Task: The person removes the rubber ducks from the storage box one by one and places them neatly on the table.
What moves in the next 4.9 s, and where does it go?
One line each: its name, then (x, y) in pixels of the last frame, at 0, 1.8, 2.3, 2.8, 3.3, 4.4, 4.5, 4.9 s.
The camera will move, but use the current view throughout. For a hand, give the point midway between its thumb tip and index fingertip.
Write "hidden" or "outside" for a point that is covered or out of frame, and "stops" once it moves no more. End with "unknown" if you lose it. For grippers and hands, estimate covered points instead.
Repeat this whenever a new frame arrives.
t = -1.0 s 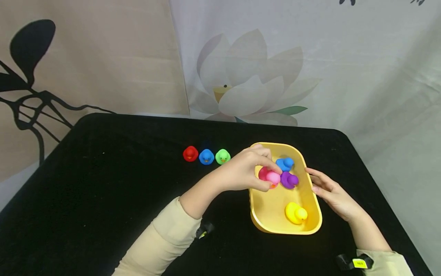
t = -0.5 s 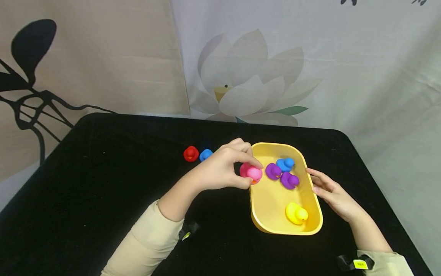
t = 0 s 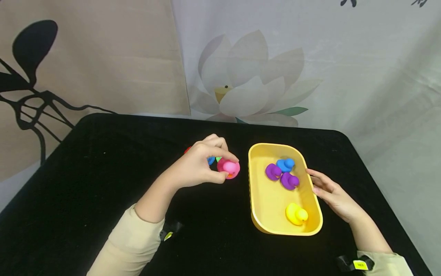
pink rubber duck: (229, 167) (178, 149) (175, 151) stops
left hand: (228, 169) (174, 145) (172, 148) (171, 150) (171, 151) (178, 139) (180, 137) (195, 135)

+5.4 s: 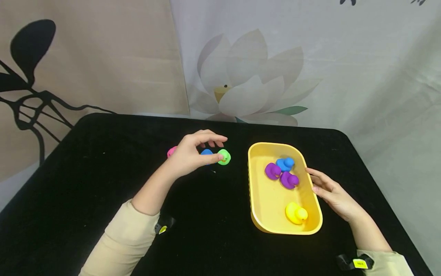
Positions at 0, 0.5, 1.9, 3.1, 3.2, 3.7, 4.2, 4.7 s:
yellow rubber duck: (296, 213) (296, 213) (296, 213) (297, 214) (298, 214) (301, 212) (303, 207) (295, 201)
left hand: (220, 148) (253, 170) (302, 214) (301, 216) (301, 215) (304, 212) (305, 208) (298, 203)

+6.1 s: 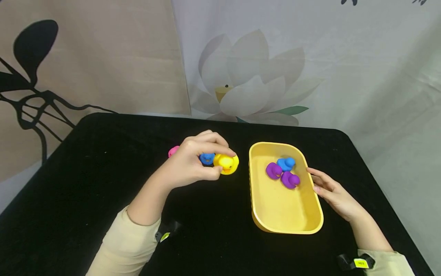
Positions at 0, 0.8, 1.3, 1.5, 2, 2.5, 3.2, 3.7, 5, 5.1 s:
yellow rubber duck: (226, 163) (185, 141) (170, 139) (165, 139) (158, 142) (157, 146) (158, 152) stops
left hand: (224, 164) (180, 140) (165, 137) (160, 137) (154, 140) (153, 143) (154, 148) (154, 148) (156, 137) (159, 134)

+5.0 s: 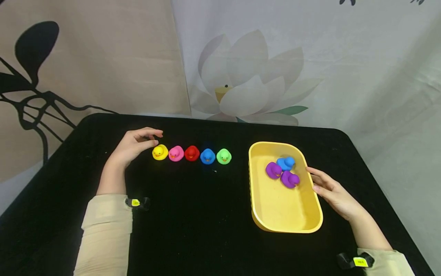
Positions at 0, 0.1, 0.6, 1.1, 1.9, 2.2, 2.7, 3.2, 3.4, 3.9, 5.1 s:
left hand: (156, 137) (159, 134) (175, 129) (200, 139) (239, 163) (251, 169) (267, 172) (274, 168) stops

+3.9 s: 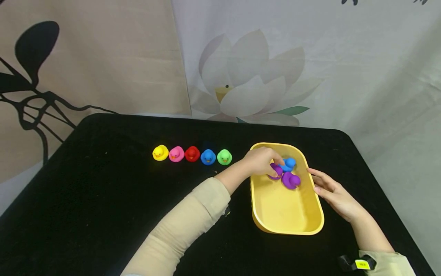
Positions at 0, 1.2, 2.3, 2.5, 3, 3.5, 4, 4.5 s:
purple rubber duck: (275, 172) (275, 168) (268, 162) (262, 160) (247, 156) (219, 149) (192, 145) (170, 142)
left hand: (276, 170) (277, 169) (268, 162) (262, 161) (245, 158) (216, 151) (187, 145) (164, 143)

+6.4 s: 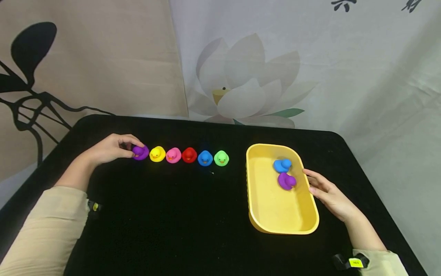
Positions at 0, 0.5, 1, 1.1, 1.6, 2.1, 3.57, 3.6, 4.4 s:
left hand: (135, 149) (136, 151) (135, 152) (135, 152) (135, 147) (150, 142) (232, 168) (234, 169) (271, 176)

